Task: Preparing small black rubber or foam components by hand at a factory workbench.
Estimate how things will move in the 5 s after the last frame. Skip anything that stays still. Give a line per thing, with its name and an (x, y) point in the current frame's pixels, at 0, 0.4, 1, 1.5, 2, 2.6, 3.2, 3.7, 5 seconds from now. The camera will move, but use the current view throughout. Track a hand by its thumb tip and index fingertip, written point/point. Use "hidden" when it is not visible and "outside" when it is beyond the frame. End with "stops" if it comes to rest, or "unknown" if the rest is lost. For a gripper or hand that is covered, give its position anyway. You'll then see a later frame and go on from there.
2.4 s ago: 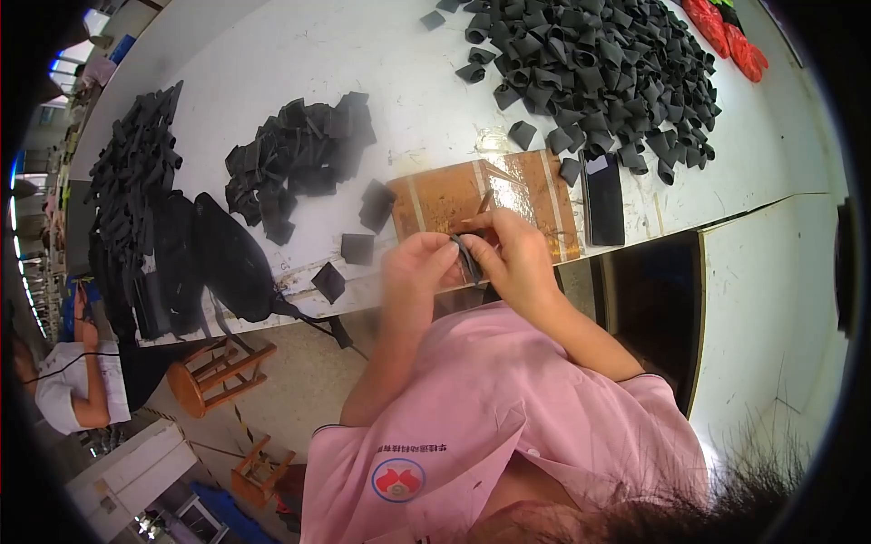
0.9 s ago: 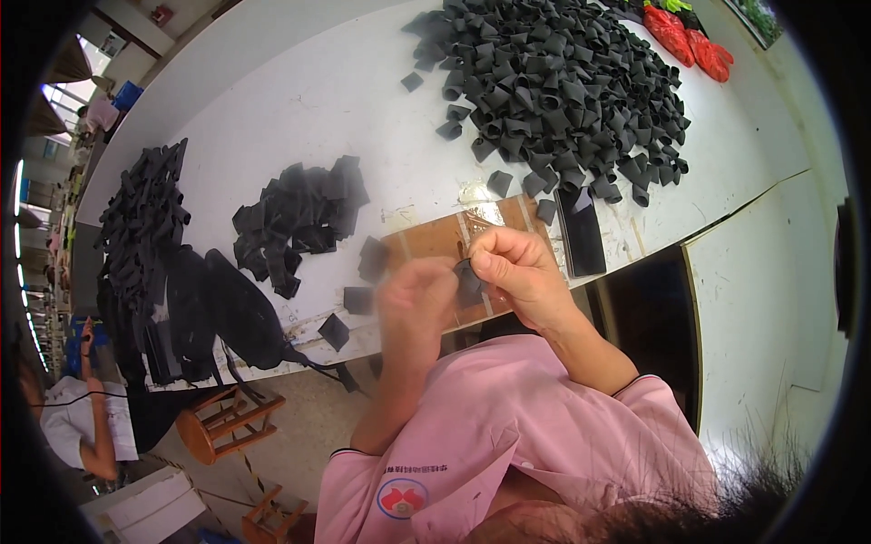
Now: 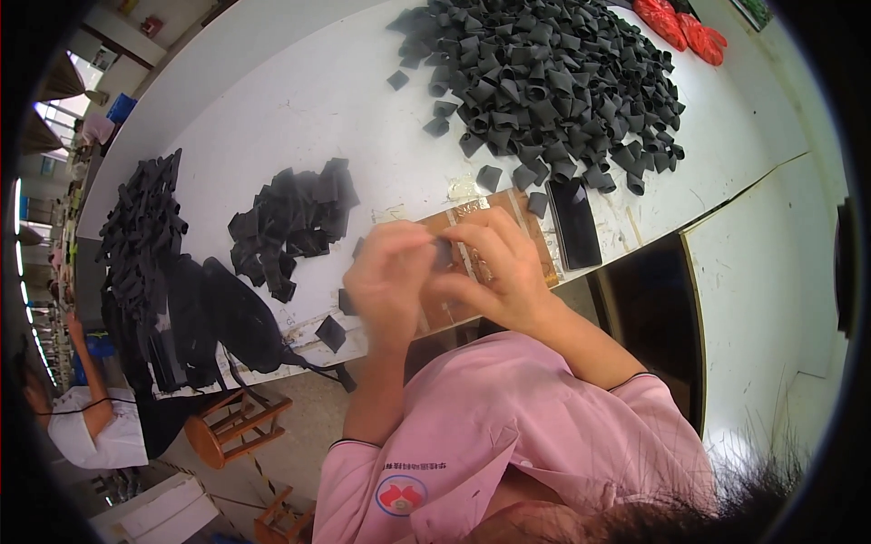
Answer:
black rubber sleeve piece: (347, 302) (347, 302) (347, 302) (354, 298) (437, 295) (451, 293) (444, 279) (438, 279) (423, 250)
left hand: (424, 252)/(426, 238) (394, 259)/(397, 256) (446, 263)/(447, 252) (348, 297)/(332, 291) (410, 302)/(422, 296) (445, 297)/(447, 298) (436, 279)/(425, 270) (414, 269)/(409, 253) (425, 253)/(421, 229)
right hand: (439, 279)/(452, 233) (457, 259)/(455, 245) (456, 252)/(457, 242) (524, 187)/(505, 197) (450, 286)/(447, 286) (460, 291)/(464, 285) (459, 273)/(461, 266) (447, 255)/(457, 272) (451, 256)/(457, 251)

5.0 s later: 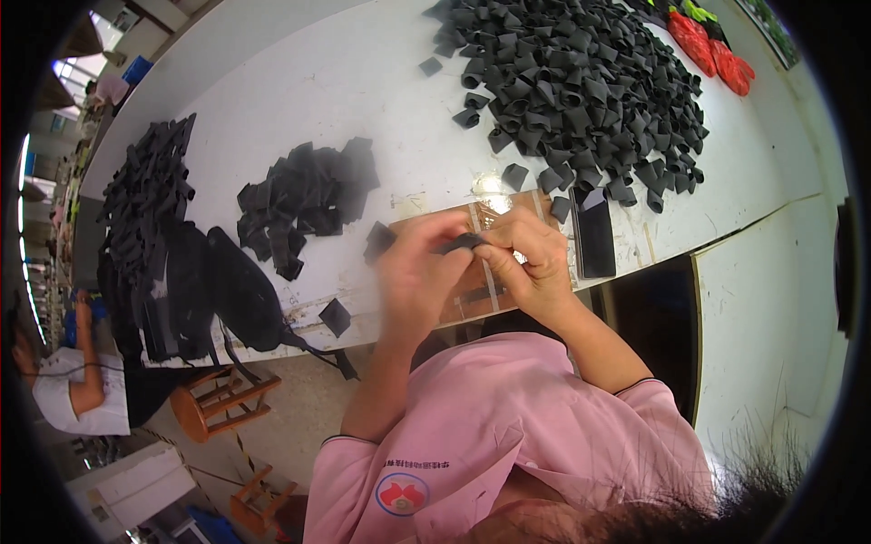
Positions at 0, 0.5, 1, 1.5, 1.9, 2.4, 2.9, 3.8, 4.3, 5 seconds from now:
black rubber sleeve piece: (461, 243) (482, 245) (558, 167) hidden hidden hidden hidden hidden hidden hidden
black rubber sleeve piece: (376, 250) (376, 250) (376, 250) (402, 258) (441, 271) (441, 264) (457, 266) (456, 273) (479, 270) (467, 250)
left hand: (456, 245)/(455, 221) (478, 250)/(478, 235) (407, 242)/(402, 232) (397, 251)/(397, 258) (432, 281)/(436, 276) (449, 282)/(449, 280) (447, 268)/(446, 262) (440, 269)/(427, 260) (458, 275)/(457, 268) (445, 247)/(452, 225)
right hand: (481, 252)/(488, 247) (483, 250)/(489, 240) (558, 173)/(545, 185) (462, 299)/(463, 294) (446, 296)/(454, 277) (456, 298)/(456, 279) (468, 278)/(465, 267) (470, 279)/(472, 270) (498, 262)/(497, 268) (476, 223)/(480, 245)

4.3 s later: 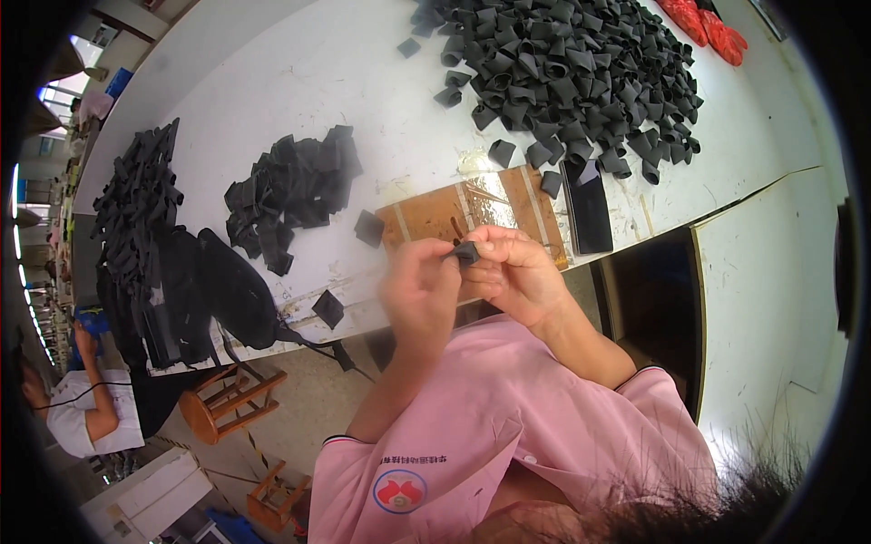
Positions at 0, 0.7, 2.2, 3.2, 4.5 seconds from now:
black rubber sleeve piece: (464, 253) (451, 232) (437, 232) (451, 226) hidden
left hand: (444, 259)/(441, 252) (427, 232)/(433, 209) (413, 246)/(413, 236) (442, 236)/(441, 226) (370, 221)/(364, 217)
right hand: (483, 244)/(482, 250) (456, 205)/(463, 227) (463, 235)/(455, 218) (469, 234)/(464, 216) (583, 90)/(559, 101)

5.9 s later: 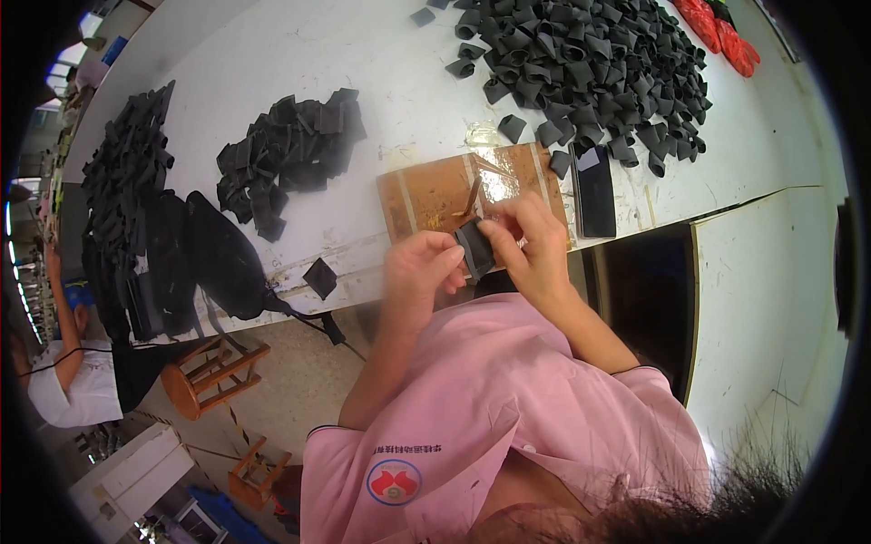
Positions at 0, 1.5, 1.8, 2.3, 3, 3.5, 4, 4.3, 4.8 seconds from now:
black rubber sleeve piece: (475, 249) (473, 230) (464, 194) (482, 196) (455, 192) hidden hidden hidden hidden
handful of black rubber pieces: hidden hidden hidden hidden hidden (328, 105) (381, 181) (373, 189) (379, 192)
left hand: (456, 250)/(458, 249) (439, 218)/(444, 210) (431, 197)/(435, 180) (460, 192)/(458, 168) (457, 200)/(457, 198) (353, 127)/(342, 128) (381, 211)/(378, 191) (387, 200)/(371, 185) (397, 197)/(390, 199)
right hand: (487, 227)/(493, 217) (492, 197)/(495, 227) (470, 165)/(480, 196) (478, 215)/(486, 180) (487, 193)/(491, 184) (524, 203)/(515, 215) (506, 222)/(499, 229) (493, 245)/(491, 245) (477, 257)/(476, 254)

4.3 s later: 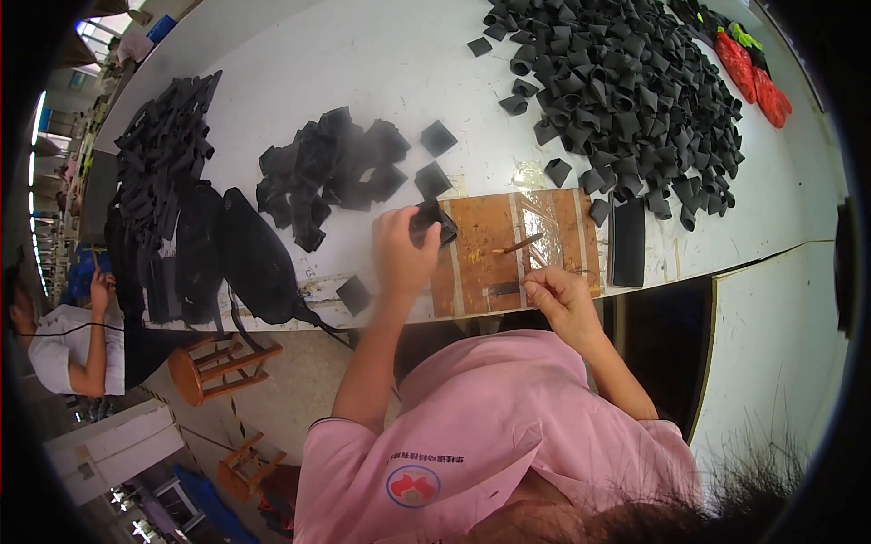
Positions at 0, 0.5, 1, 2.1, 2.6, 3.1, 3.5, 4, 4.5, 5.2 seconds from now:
black rubber sleeve piece: hidden hidden (430, 212) (521, 270) (528, 240) (502, 241) (520, 240) (526, 240) (524, 249) (524, 241)
left hand: (431, 229)/(416, 212) (439, 226)/(431, 227) (424, 219)/(422, 219) (488, 255)/(495, 246) (510, 236)/(511, 201) (462, 239)/(468, 236) (495, 246)/(494, 237) (517, 243)/(515, 232) (511, 253)/(495, 216) (477, 202)/(482, 203)
right hand: (529, 287)/(527, 286) (513, 297)/(512, 294) (506, 294)/(508, 290) (543, 244)/(534, 265) (544, 226)/(545, 215) (528, 248)/(537, 230) (535, 244)/(533, 228) (529, 246)/(526, 234) (536, 260)/(538, 220) (546, 235)/(549, 226)

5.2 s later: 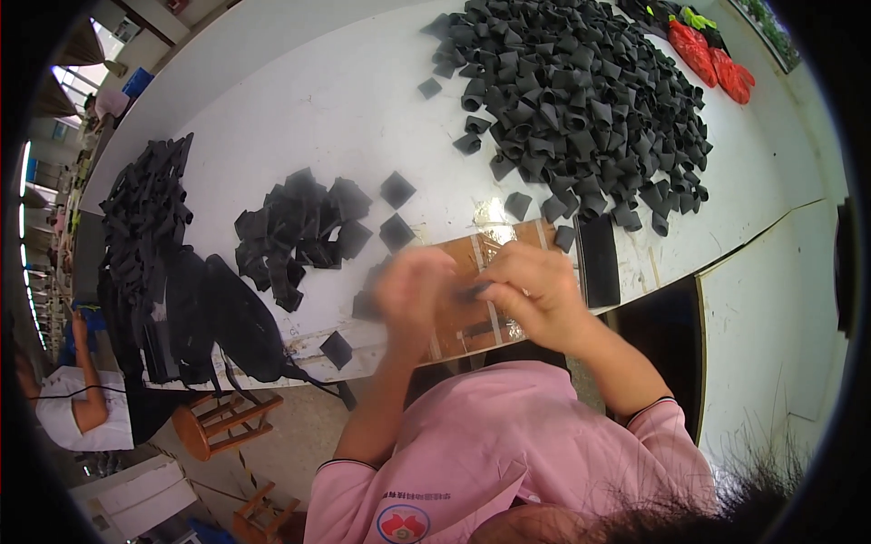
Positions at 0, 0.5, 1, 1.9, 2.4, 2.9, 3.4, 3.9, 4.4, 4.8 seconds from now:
black rubber sleeve piece: (397, 189) (400, 201) (444, 332) (477, 360) (467, 322) (470, 325) (474, 308) (450, 302) (457, 300) hidden
left hand: (429, 256)/(435, 255) (400, 188)/(394, 191) (411, 313)/(417, 312) (459, 342)/(463, 337) (463, 322)/(462, 321) (456, 320)/(452, 309) (444, 290)/(447, 268) (413, 294)/(417, 281) (429, 292)/(430, 284) (405, 221)/(388, 218)
right hand: (492, 284)/(494, 274) (509, 315)/(506, 314) (457, 342)/(461, 325) (480, 327)/(479, 307) (485, 327)/(483, 319) (486, 314)/(481, 322) (479, 271)/(482, 294) (469, 310)/(480, 286) (481, 295)/(492, 293) (541, 221)/(528, 235)

